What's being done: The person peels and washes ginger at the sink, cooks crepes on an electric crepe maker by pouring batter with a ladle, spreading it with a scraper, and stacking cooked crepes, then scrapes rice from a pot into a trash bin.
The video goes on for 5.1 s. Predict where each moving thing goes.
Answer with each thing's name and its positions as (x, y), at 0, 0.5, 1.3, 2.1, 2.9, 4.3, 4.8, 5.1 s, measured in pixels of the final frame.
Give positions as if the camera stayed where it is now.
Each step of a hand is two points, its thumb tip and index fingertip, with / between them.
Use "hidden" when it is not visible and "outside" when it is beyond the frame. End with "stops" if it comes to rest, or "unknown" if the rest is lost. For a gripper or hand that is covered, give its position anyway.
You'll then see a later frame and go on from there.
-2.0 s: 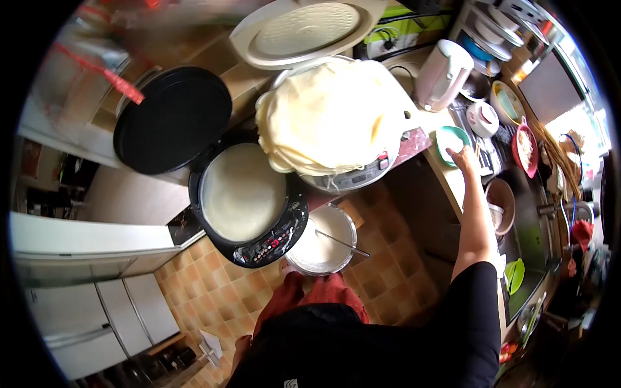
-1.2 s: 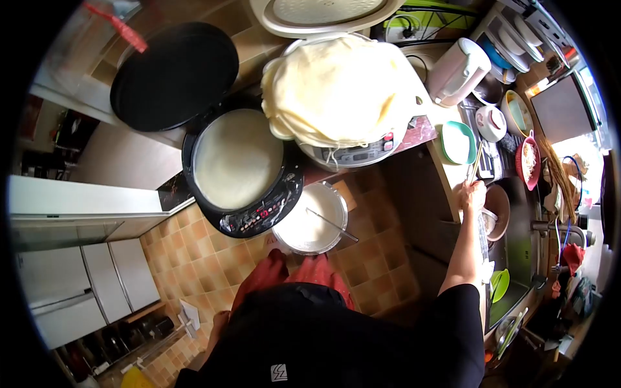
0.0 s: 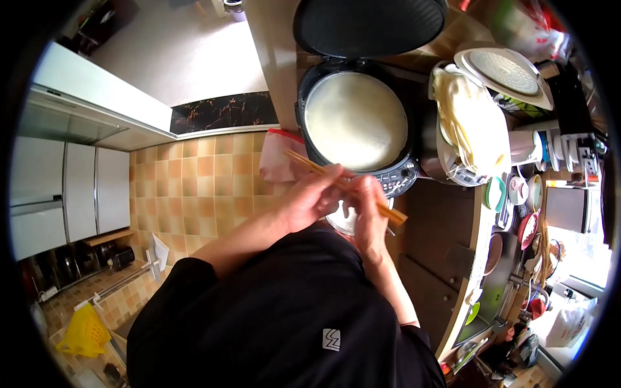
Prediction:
pair of wooden chopsticks: (347, 187) (425, 177) (427, 175) (419, 164) (413, 184) (435, 182) (475, 238) (505, 234)
thin cooked crepe: (355, 121) (355, 121) (355, 121) (355, 121) (355, 121) (353, 111) (334, 109) (346, 109)
left hand: (333, 168)/(347, 179) (274, 171)/(284, 174) (281, 169)/(291, 173) (288, 165)/(296, 167) (312, 154)/(312, 147) (377, 139)/(375, 128) (328, 93)/(324, 90) (353, 114)/(352, 104)
right hand: (369, 182)/(352, 186) (430, 172)/(427, 171) (433, 165)/(429, 170) (426, 147)/(420, 160) (429, 172)/(418, 177) (452, 184)/(442, 181) (482, 262)/(479, 252) (499, 239)/(505, 235)

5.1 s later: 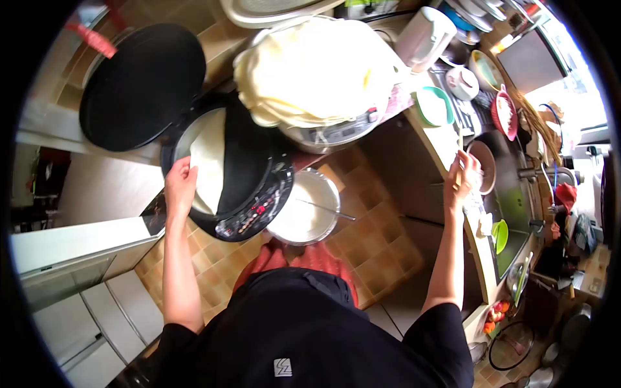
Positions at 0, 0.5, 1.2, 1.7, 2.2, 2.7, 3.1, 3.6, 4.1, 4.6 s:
pair of wooden chopsticks: (461, 150) (440, 104) stops
thin cooked crepe: (206, 157) (208, 160) (187, 161) (189, 173) (191, 182) (110, 186) (203, 216) (284, 68) (304, 68) (307, 70)
left hand: (196, 167)/(193, 159) (201, 171)/(196, 163) (205, 168)/(209, 162) (174, 176)/(173, 158) (193, 139)/(200, 134) (97, 178)/(95, 166) (149, 133)/(176, 116) (250, 142)/(274, 108) (210, 278)/(213, 244) (209, 277)/(211, 255)
right hand: (456, 161)/(462, 151) (446, 119)/(436, 108) (211, 183)/(217, 156) (227, 156)/(235, 155) (205, 154)/(217, 148) (137, 197)/(140, 186) (227, 123)/(239, 106) (355, 99)/(336, 80) (355, 41)/(364, 44) (365, 42)/(378, 45)

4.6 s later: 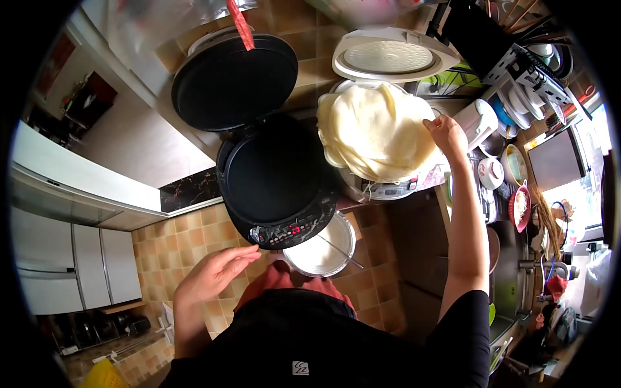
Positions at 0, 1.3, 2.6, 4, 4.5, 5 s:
steel batter bowl: (320, 245) (320, 245) (323, 247) (157, 284) (153, 260) (156, 239)
metal ladle: (339, 250) (339, 250) (333, 261) (208, 286) (212, 260) (251, 207)
left hand: (248, 265)/(256, 248) (285, 290)/(292, 277) (291, 255)/(293, 258) (164, 312)/(168, 305) (162, 294)/(167, 288) (166, 279)/(172, 273)
right hand: (426, 124)/(435, 129) (375, 210)/(377, 193) (335, 295)/(338, 279) (219, 312)/(219, 300) (234, 288)/(231, 274) (291, 251)/(285, 230)

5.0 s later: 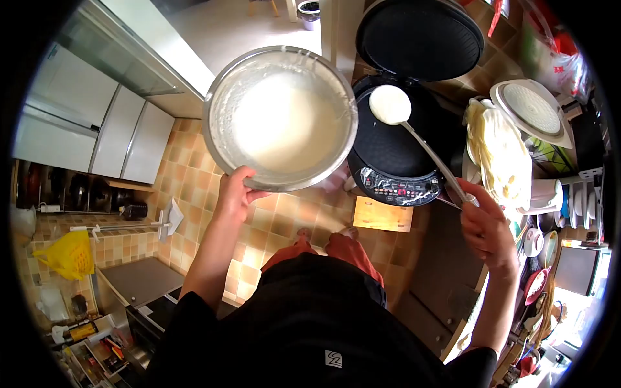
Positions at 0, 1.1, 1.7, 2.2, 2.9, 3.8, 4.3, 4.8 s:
pair of wooden chopsticks: (521, 241) (521, 241) (521, 241) (521, 241) (526, 231) (535, 226) stops
steel batter bowl: (280, 118) (273, 188) (326, 214) (376, 223) (381, 217) (379, 222) stops
metal ladle: (425, 147) (418, 164) (339, 258) (335, 239) stops
left hand: (252, 169)/(257, 168) (248, 220)/(254, 219) (294, 231)/(296, 233) (344, 233)/(344, 235) (353, 220)/(348, 220) (349, 227)/(343, 229) (345, 230)/(339, 231) (343, 232)/(339, 234)
right hand: (467, 204)/(456, 185) (414, 219)/(422, 200) (351, 292)/(349, 277) (398, 281)/(397, 278) (512, 246)/(513, 251) (507, 237)/(514, 246) (513, 236)/(510, 243) (503, 232)/(516, 238)

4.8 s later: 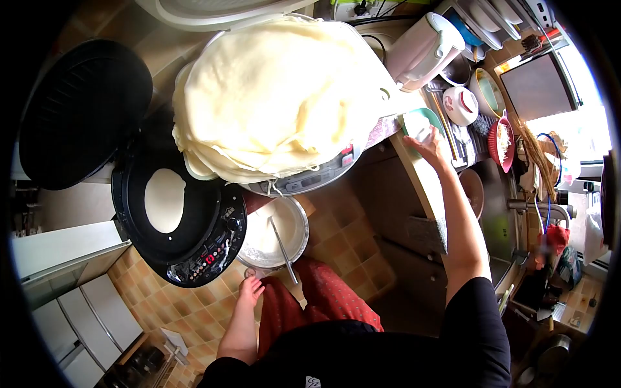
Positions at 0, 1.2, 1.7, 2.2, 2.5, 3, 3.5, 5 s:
white plastic scraper: (420, 131) (327, 235) (132, 243) (121, 214) (123, 211) (134, 204) (137, 202) (99, 188)
left hand: (252, 275)/(254, 275) (202, 340)/(203, 337) (178, 348)/(183, 346) (154, 320)/(159, 318) (138, 295)/(142, 294) (112, 247)/(117, 245) stops
right hand: (406, 139)/(432, 126) (368, 276)/(368, 241) (129, 232)/(144, 227) (134, 220)/(137, 208) (138, 218)/(138, 210) (148, 216)/(149, 207) (147, 214)/(152, 208) (107, 190)/(108, 184)

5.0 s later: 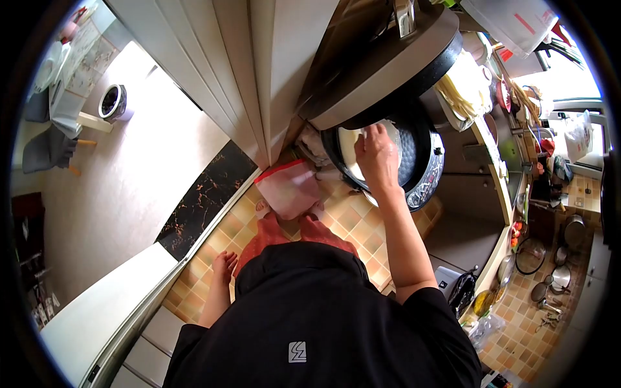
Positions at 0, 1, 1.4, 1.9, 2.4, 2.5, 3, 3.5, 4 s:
white plastic scraper: (367, 133) (399, 159) (388, 169) (372, 139) (367, 121) (370, 119) (387, 114) (409, 130) (415, 161)
left hand: (225, 255)/(226, 250) (239, 268)/(238, 264) (243, 279)/(242, 274) (244, 284)/(241, 280) (239, 280)/(236, 276) (238, 279)/(237, 276) (232, 274)/(232, 270) (218, 254)/(219, 251) (199, 231)/(201, 228)
right hand: (365, 137)/(368, 130) (412, 154)/(413, 150) (394, 160)/(392, 154) (372, 129)/(371, 123) (379, 115)/(378, 112) (381, 114)/(381, 112) (398, 112)/(399, 114) (417, 134)/(418, 143) (422, 162)/(418, 175)

